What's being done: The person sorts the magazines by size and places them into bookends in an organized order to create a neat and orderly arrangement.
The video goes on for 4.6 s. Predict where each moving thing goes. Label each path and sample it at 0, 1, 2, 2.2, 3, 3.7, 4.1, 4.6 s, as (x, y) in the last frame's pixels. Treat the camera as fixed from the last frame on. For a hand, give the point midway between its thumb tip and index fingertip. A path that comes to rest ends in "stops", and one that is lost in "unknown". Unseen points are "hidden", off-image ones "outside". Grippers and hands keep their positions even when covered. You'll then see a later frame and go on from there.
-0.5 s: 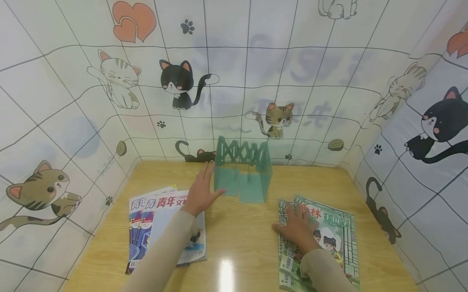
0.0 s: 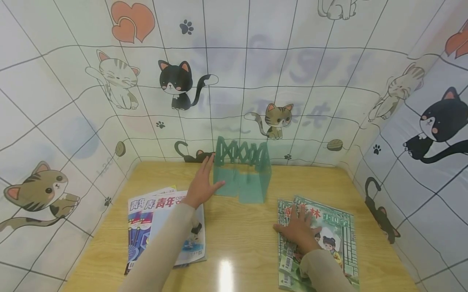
green illustrated magazine: (310, 238) (313, 236) (310, 223) (310, 221) (309, 219) (310, 220) (309, 221) (304, 226)
green illustrated magazine: (328, 241) (324, 245) (329, 239) (329, 238) (328, 234) stops
right hand: (287, 215) (284, 217) (286, 222) (287, 222) (293, 223) (290, 219) stops

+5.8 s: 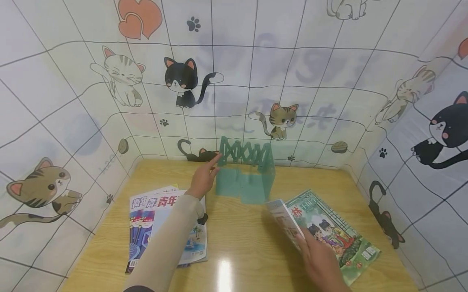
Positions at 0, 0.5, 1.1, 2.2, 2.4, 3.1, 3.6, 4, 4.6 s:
green illustrated magazine: (292, 228) (288, 226) (284, 210) (275, 184) (278, 179) (268, 174) (261, 169) (258, 165) (258, 165)
right hand: (300, 233) (298, 223) (300, 200) (290, 183) (288, 180) (281, 178) (268, 179) (263, 180) (259, 181)

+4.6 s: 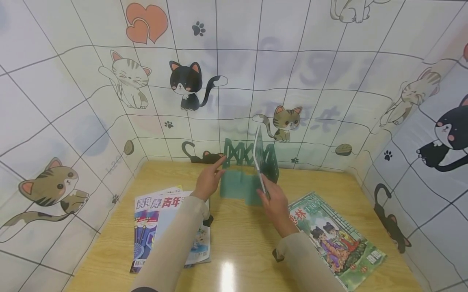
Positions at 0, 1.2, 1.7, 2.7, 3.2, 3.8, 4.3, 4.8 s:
right hand: (263, 183) (275, 204) (288, 217) (298, 227) (300, 229) (302, 230) (297, 226) (299, 224)

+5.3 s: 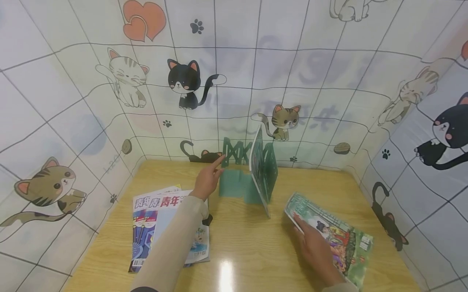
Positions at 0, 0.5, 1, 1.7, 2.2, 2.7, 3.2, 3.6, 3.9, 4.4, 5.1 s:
green illustrated magazine: (328, 237) (319, 236) (307, 234) (298, 228) (295, 221) (295, 218) (291, 208) (290, 200) (289, 191) (281, 181) (275, 177)
right hand: (298, 222) (298, 222) (300, 225) (305, 225) (307, 219) (309, 210) (308, 203) (306, 198) (304, 190) (295, 181) (289, 178)

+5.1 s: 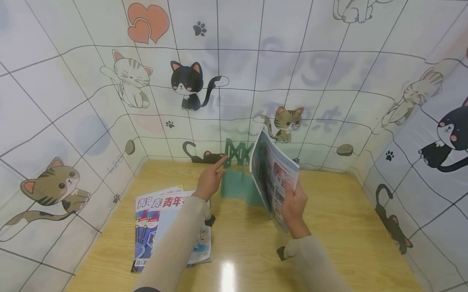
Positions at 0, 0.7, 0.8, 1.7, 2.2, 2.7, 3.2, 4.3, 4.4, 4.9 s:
green illustrated magazine: (277, 178) (279, 171) (278, 170) (270, 168) (268, 168) (265, 170) stops
right hand: (291, 179) (290, 173) (288, 172) (282, 170) (279, 169) (274, 175) (272, 179) (277, 170) stops

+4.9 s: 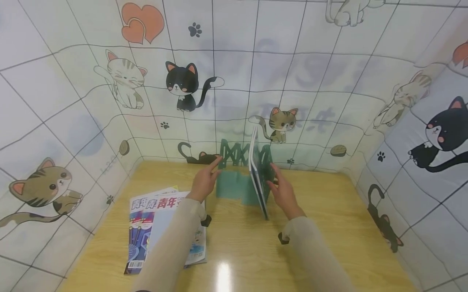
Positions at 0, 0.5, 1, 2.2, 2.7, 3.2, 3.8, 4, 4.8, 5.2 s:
light blue magazine with red title: (178, 229) (178, 229) (178, 229) (179, 228) (180, 228) (187, 229) (190, 232) (190, 231) (194, 222) (201, 219)
left hand: (225, 164) (224, 166) (213, 178) (174, 204) (173, 206) (171, 209) (170, 209) (169, 207) (176, 200) (182, 195)

